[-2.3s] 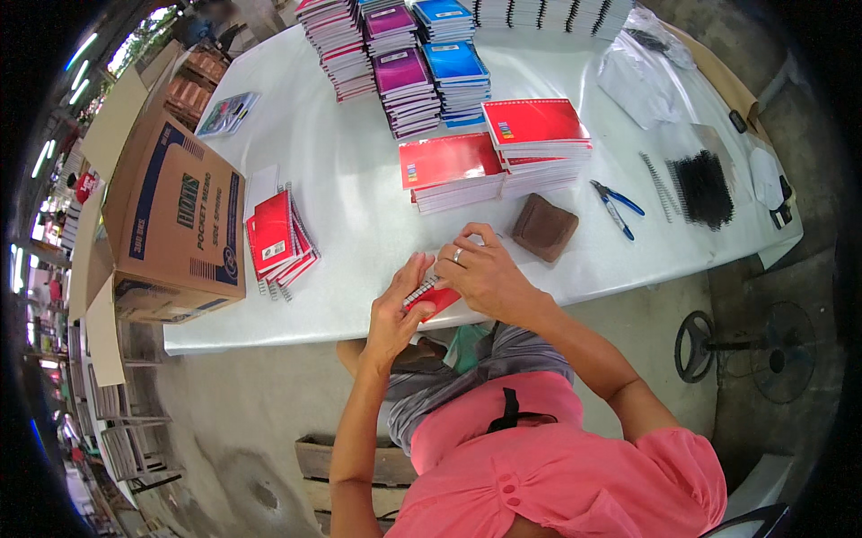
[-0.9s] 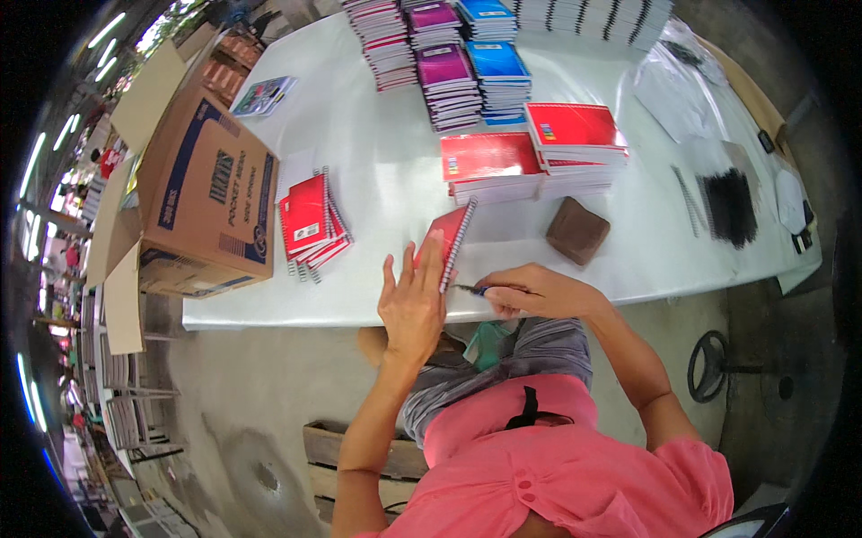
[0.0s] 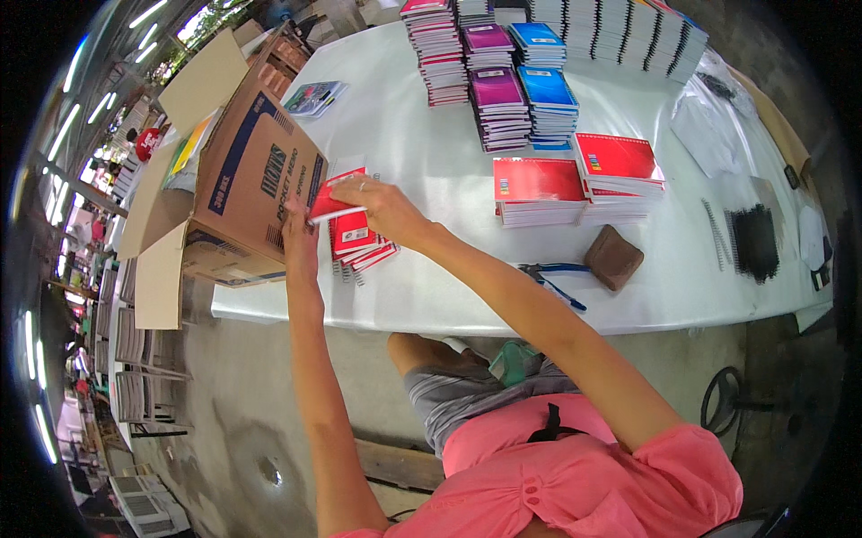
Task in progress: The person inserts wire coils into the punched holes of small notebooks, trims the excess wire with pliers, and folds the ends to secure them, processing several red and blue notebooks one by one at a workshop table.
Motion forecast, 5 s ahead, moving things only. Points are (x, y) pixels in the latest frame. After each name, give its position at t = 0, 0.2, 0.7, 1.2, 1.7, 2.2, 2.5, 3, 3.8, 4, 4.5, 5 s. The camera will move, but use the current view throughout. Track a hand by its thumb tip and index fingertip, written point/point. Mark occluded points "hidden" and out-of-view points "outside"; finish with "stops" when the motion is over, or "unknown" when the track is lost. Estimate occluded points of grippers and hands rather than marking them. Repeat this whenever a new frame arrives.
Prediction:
red spiral notebook: (337, 196) (342, 223) (369, 216) (355, 227) (366, 227) (361, 240) (362, 230) stops
left hand: (299, 198)/(303, 187) (320, 216)/(320, 207) (331, 183)/(317, 175) (319, 210)/(327, 212) (347, 170)/(342, 187) (344, 196)/(340, 195) (375, 273)/(370, 229) (333, 218)/(355, 214) (335, 191)/(324, 187) (359, 178)/(344, 201) (346, 193)/(333, 183) (459, 172)/(412, 143)
right hand: (370, 213)/(340, 198) (374, 222)/(351, 202) (382, 192)/(394, 179) (367, 179)/(368, 186) (395, 296)/(384, 285) (409, 287)/(395, 277) (409, 215)/(406, 217) (384, 198)/(375, 203) (381, 274)/(381, 209) (383, 267)/(384, 212) (403, 265)/(402, 222) (545, 296)/(531, 274)

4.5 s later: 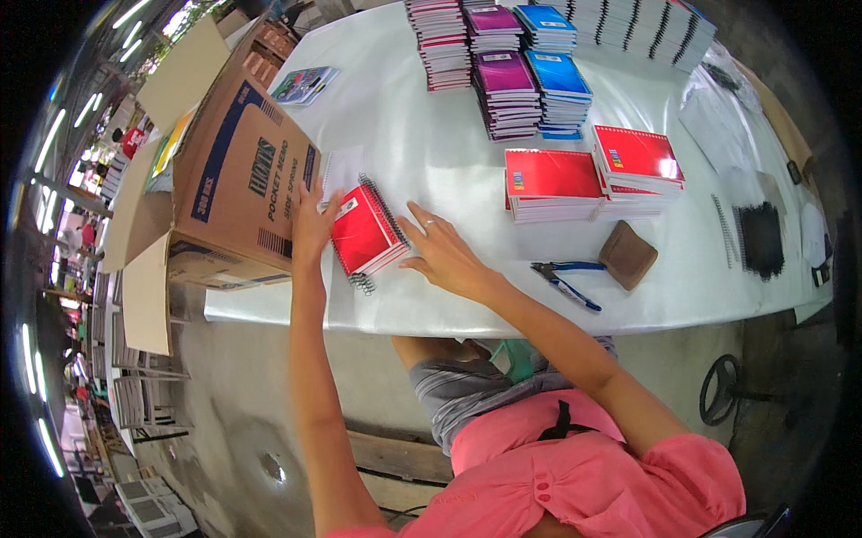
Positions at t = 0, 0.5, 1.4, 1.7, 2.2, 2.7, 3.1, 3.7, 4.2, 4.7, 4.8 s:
red spiral notebook: (551, 175) (551, 175) (538, 289) (531, 291) (539, 295) (532, 290) (529, 291) (525, 292) (521, 289) (524, 293) (522, 297)
blue-handled pliers: (563, 277) (566, 270) (611, 273) stops
black wire coil: (731, 235) (731, 235) (731, 235) (731, 235) (730, 219) (609, 278) (596, 281) (600, 283) (593, 290) (593, 290) (583, 286)
left hand: (337, 188)/(323, 178) (464, 165)/(410, 133) (527, 284)/(518, 228) (533, 297)/(540, 260) (529, 293)/(542, 259) (535, 292)/(545, 248) (548, 297)/(540, 255) (537, 293)/(539, 249) (536, 290)/(536, 255) (544, 291)/(540, 250) (540, 303)/(543, 260)
right hand: (403, 265)/(401, 219) (554, 294)/(539, 271) (539, 295)/(541, 282) (691, 210)/(693, 202) (716, 197)/(719, 198) (572, 283)/(568, 265) (565, 289)/(554, 275) (552, 291)/(553, 279) (550, 297)/(549, 281) (554, 295)/(555, 278) (583, 282)/(588, 261)

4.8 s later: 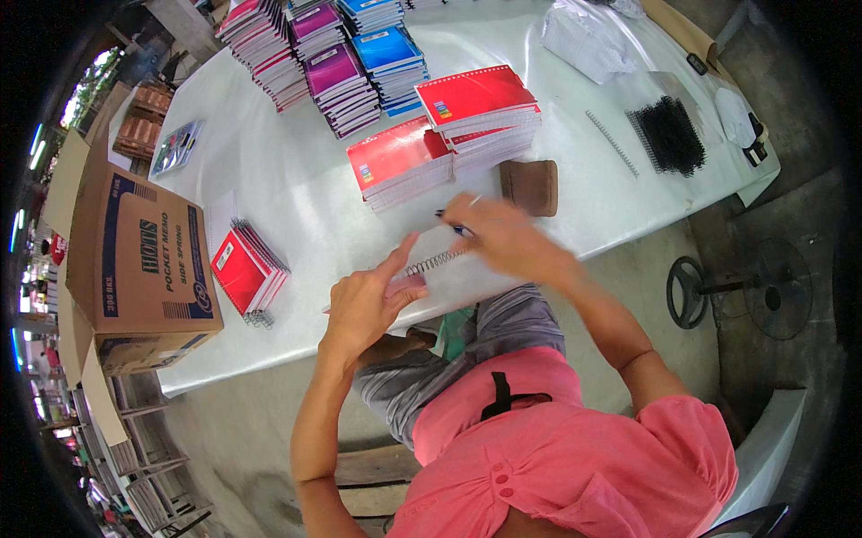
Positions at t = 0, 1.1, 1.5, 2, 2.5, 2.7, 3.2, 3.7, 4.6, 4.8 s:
red spiral notebook: (388, 285) (376, 282) (363, 279) (370, 272) (377, 266) (380, 267) (390, 270) (392, 267) (373, 276) (372, 276)
brown rubber pad: (529, 186) (419, 238) (419, 245) (403, 241) (398, 232) (404, 237) (395, 242) (400, 236) (576, 170) (576, 170)
black wire coil: (455, 252) (432, 247) (427, 264) (419, 258) (415, 241) (410, 249) (407, 264) (402, 262) (386, 261) (371, 263)
left hand: (420, 282)/(411, 238) (406, 280)/(370, 209) (405, 278)/(365, 206) (386, 276)/(355, 215) (383, 266)/(337, 202) (385, 266)/(322, 210) (393, 272)/(333, 220) (387, 274)/(342, 224) (382, 284)/(372, 252) (376, 281)/(370, 250)
right hand: (463, 246)/(459, 223) (447, 236)/(429, 230) (440, 249)/(426, 241) (422, 239)/(414, 230) (423, 233)/(412, 227) (422, 236)/(417, 234) (422, 245)/(408, 238) (434, 244)/(413, 230) (381, 273)/(370, 267) (403, 258)/(385, 247)

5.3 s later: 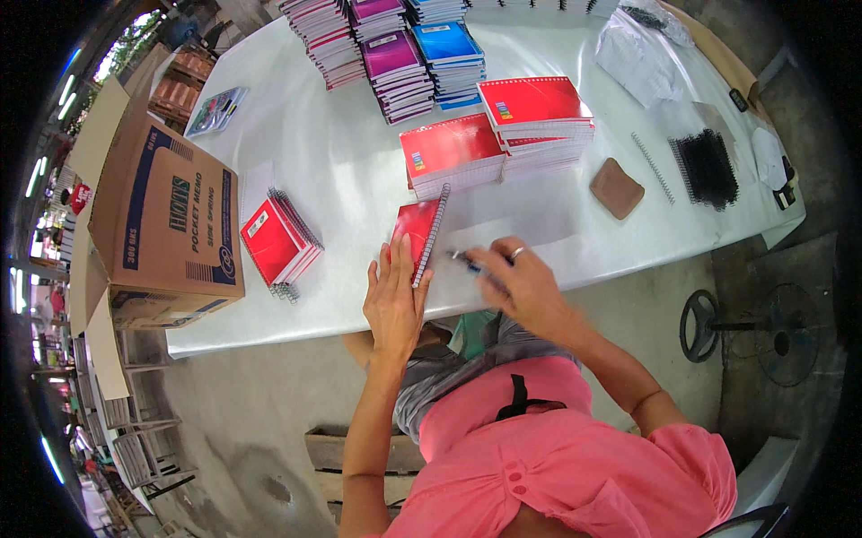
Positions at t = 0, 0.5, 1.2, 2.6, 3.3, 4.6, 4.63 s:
red spiral notebook: (420, 234) (417, 236) (263, 230) (265, 240) stops
red spiral notebook: (450, 145) (450, 145) (450, 145) (446, 261) (437, 269) (425, 282) (427, 284)
blue-handled pliers: (481, 270) (447, 293) (502, 215) (538, 221) stops
black wire coil: (432, 235) (427, 234) (283, 221) hidden hidden hidden hidden
black wire coil: (655, 168) (655, 168) (655, 168) (655, 168) (593, 209) (524, 283) (525, 292)
left hand: (429, 272)/(401, 234) (420, 274)/(394, 237) (317, 240)/(271, 222) (456, 265)/(444, 213) (440, 267)/(445, 226) (466, 294)/(474, 252) (467, 296)/(475, 252)
right hand: (484, 282)/(478, 250) (455, 303)/(447, 286) (510, 225)/(503, 199) (475, 257)/(470, 244) (555, 208)/(547, 191) (600, 204)/(610, 184) (608, 203)/(618, 183)

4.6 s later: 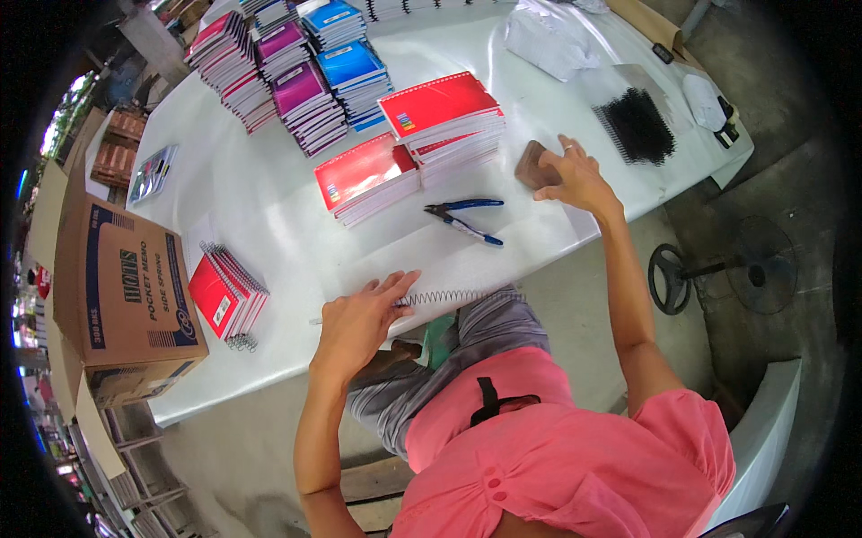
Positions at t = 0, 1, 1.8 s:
red spiral notebook: (366, 308) (369, 286) (363, 285)
brown rubber pad: (539, 167) (394, 254) (365, 256)
black wire coil: (461, 296) (415, 259) (384, 281)
left hand: (410, 311)/(409, 266) (391, 285)/(355, 220) (365, 291)/(301, 232)
right hand: (537, 186)/(543, 165) (420, 256)/(388, 250) (393, 249)/(370, 249)

